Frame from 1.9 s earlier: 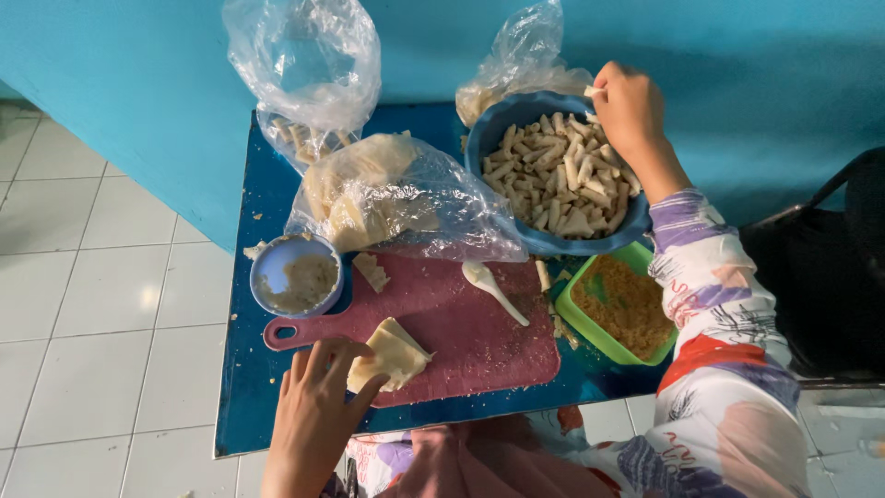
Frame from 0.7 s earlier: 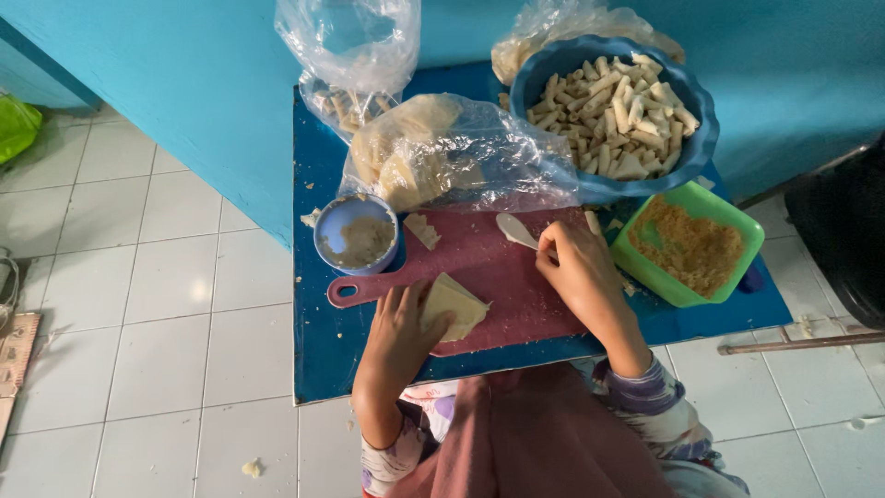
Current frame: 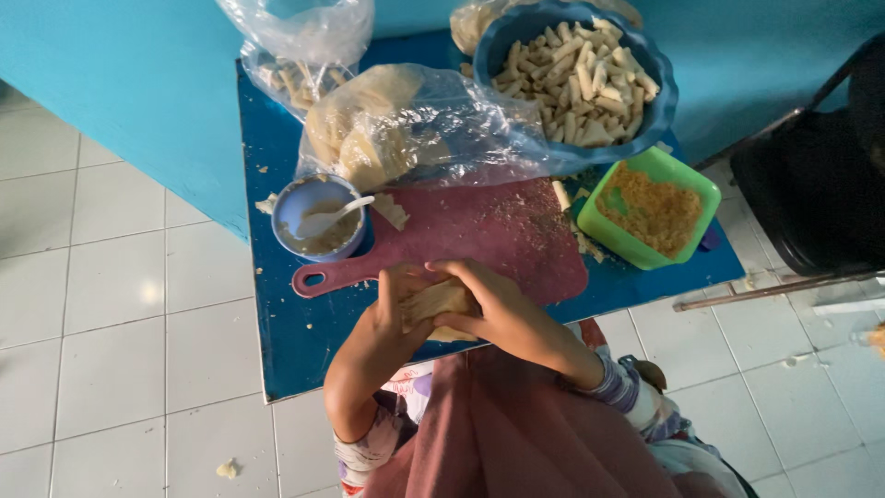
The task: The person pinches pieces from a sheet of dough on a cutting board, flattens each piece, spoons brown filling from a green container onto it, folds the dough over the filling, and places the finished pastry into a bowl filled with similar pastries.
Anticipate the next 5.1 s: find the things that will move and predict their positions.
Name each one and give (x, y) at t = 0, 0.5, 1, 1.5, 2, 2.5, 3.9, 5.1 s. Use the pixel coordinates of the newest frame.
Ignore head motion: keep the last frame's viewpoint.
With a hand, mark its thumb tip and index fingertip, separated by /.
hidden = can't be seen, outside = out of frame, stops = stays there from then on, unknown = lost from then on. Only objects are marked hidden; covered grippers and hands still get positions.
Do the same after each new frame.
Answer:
white plastic spoon: (332, 217) (332, 217) (332, 217) (332, 217) (332, 217) (332, 217) (542, 236) (562, 247)
stack of triangular dough sheets: (440, 306) (536, 211) (429, 278) (508, 254) (451, 274) (421, 280) (431, 272) (421, 277)
left hand: (436, 319)/(416, 278) (424, 307)/(418, 267) (414, 306)/(401, 272) (410, 296)/(381, 271) (375, 284)/(367, 268) (400, 303)/(390, 278) (435, 295)/(422, 283) (522, 243)/(515, 230)
right hand: (437, 325)/(428, 260) (551, 222)/(547, 198) (448, 263)/(438, 242) (539, 245)/(517, 229) (463, 261)/(447, 234) (402, 220)/(390, 208) (540, 259)/(537, 247) (503, 282)/(537, 249)

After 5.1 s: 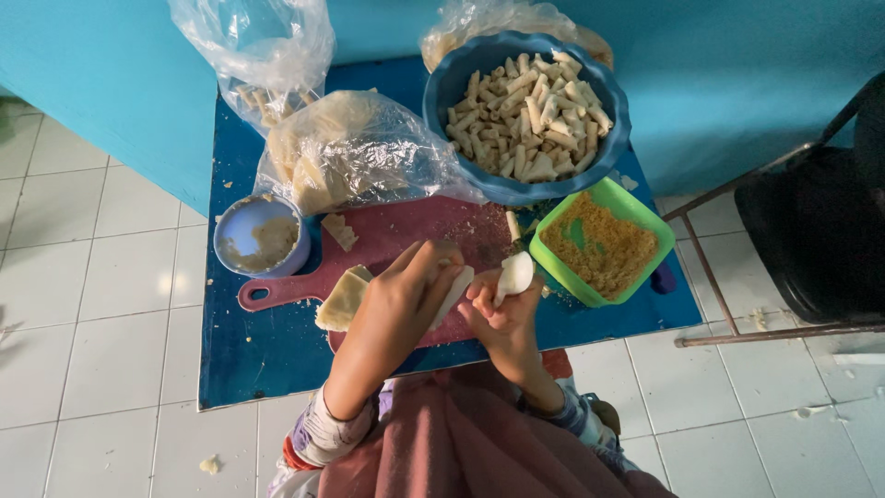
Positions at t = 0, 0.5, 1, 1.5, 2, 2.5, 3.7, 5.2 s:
white plastic spoon: (513, 278) (521, 271) (491, 288) (476, 258) (469, 260) (472, 263) (486, 249) (486, 249)
thin dough wrapper piece: (454, 293) (461, 294) (469, 314) (466, 289) (465, 291) (465, 290) (466, 285) (454, 290)
left hand: (457, 274)/(452, 260) (468, 269)/(462, 255) (470, 287)/(468, 272) (448, 303)/(451, 264) (441, 334)/(454, 295) (446, 332)/(456, 293) (449, 304)/(438, 296) (441, 305)/(435, 294)
right hand: (457, 309)/(493, 278) (469, 314)/(518, 268) (500, 312)/(509, 267) (506, 287)/(491, 256) (508, 292)/(473, 266) (513, 290)/(477, 263) (581, 261)/(560, 239) (464, 301)/(465, 288)

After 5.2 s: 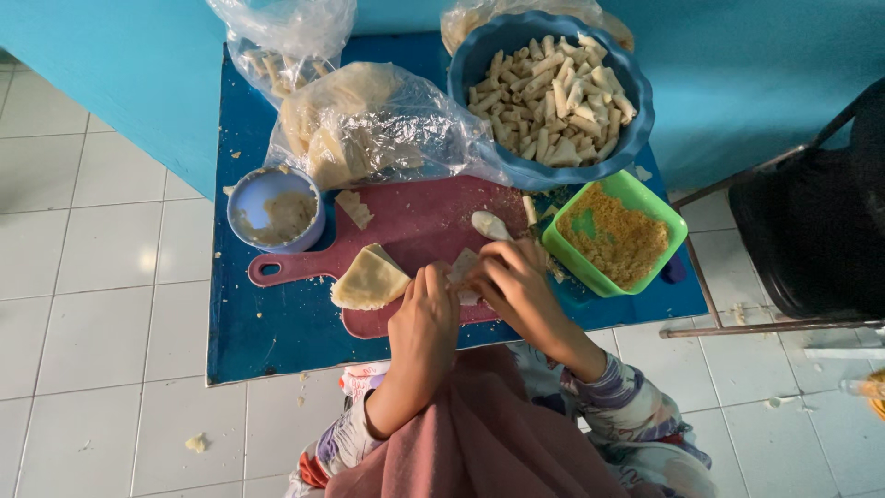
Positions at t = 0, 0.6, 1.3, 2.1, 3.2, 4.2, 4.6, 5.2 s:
left hand: (451, 287)/(446, 276) (468, 289)/(459, 282) (472, 291)/(462, 281) (473, 291)/(470, 280) (467, 283)/(462, 279) (462, 277)/(461, 269) (461, 291)/(466, 265) (455, 295)/(463, 266)
right hand: (474, 284)/(475, 272) (484, 276)/(491, 267) (499, 287)/(505, 276) (490, 284)/(490, 279) (478, 275)/(481, 262) (479, 277)/(479, 269) (476, 286)/(473, 269) (487, 284)/(479, 265)

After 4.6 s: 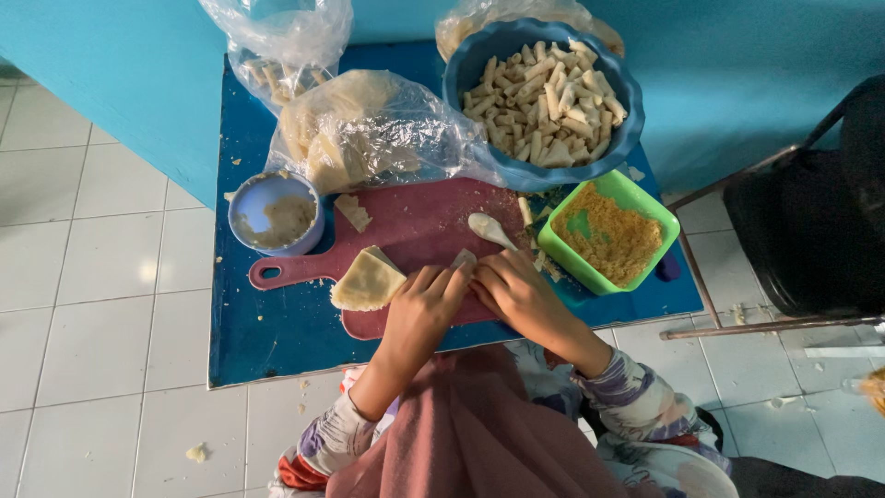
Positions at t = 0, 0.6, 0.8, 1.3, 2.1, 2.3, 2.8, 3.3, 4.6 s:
white plastic spoon: (495, 234) (495, 234) (495, 234) (495, 234) (495, 234) (495, 234) (495, 234) (488, 227) (476, 241)
stack of triangular dough sheets: (366, 282) (366, 282) (366, 282) (384, 273) (382, 274) (381, 276) (384, 280) hidden (369, 281)
thin dough wrapper piece: (465, 263) (468, 266) (465, 263) (459, 255) (511, 190) (528, 168) (582, 98) hidden hidden
thin dough wrapper piece: hidden hidden hidden hidden hidden hidden (371, 258) (390, 200) (472, 264)
left hand: (460, 292)/(465, 267) (454, 297)/(462, 268) (455, 295)/(461, 255) (387, 293)/(387, 263) (388, 296)/(386, 280) (381, 297)/(386, 283) (357, 258)/(353, 259) (393, 220)/(387, 214) (472, 303)/(485, 276)
right hand: (474, 287)/(472, 271) (486, 285)/(477, 267) (489, 303)/(473, 272) (471, 260)/(468, 239) (513, 218)/(519, 212) (521, 221)/(516, 211) (584, 165)/(591, 131) (503, 245)/(500, 221) (506, 270)/(480, 246)

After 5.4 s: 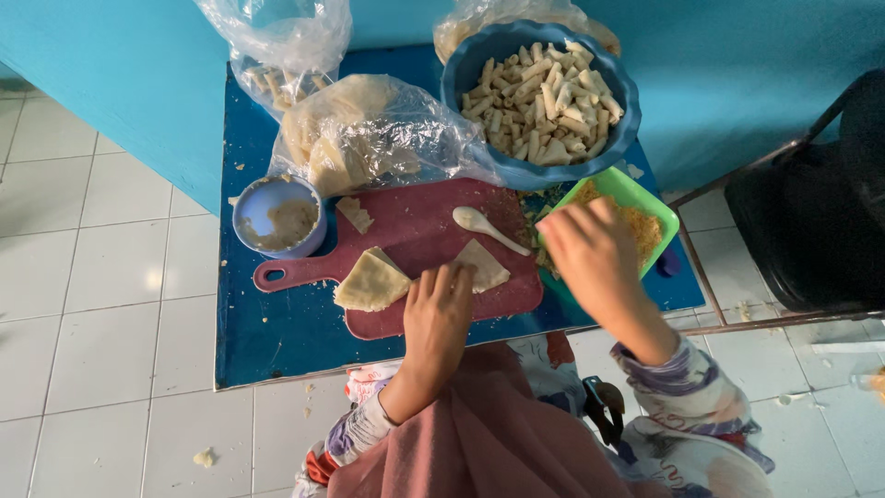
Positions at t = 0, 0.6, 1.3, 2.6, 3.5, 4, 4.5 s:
thin dough wrapper piece: (480, 267) (478, 271) (478, 271) (469, 274) (466, 264) stops
left hand: (462, 297)/(468, 269) (460, 276)/(450, 268) (446, 303)/(450, 285) (460, 282)/(450, 271) (460, 285)/(455, 281) (458, 280)/(459, 275) (452, 285)/(461, 264)
right hand: (544, 232)/(556, 230) (578, 248)/(570, 236) (562, 228)/(568, 226) (484, 281)/(495, 273) (477, 293)/(474, 277) (480, 285)/(474, 268) (481, 279)/(472, 262)

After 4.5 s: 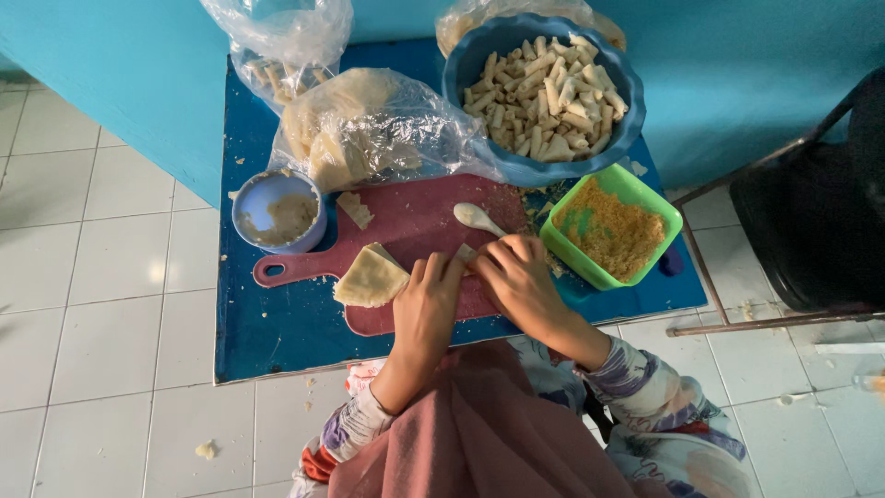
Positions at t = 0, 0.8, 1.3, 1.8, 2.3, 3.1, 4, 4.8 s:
white plastic spoon: (484, 223) (484, 223) (484, 223) (484, 223) (484, 223) (478, 222) (465, 237) (491, 227)
stack of triangular dough sheets: (371, 278) (391, 274) (382, 268) (376, 275) (374, 277) stops
thin dough wrapper piece: hidden hidden hidden hidden (332, 270) (458, 242) (460, 260) (467, 261)
left hand: (452, 282)/(461, 261) (384, 271)/(381, 245) (395, 284)/(389, 269) (366, 277)/(347, 262) (311, 253)/(285, 238) (460, 295)/(464, 258) (457, 299)/(465, 272) (458, 301)/(468, 268)
right hand: (481, 276)/(473, 259) (467, 253)/(455, 226) (482, 227)/(474, 181) (428, 299)/(397, 272) (435, 301)/(399, 275) (502, 244)/(495, 210) (488, 259)/(464, 238) (545, 223)/(546, 222)

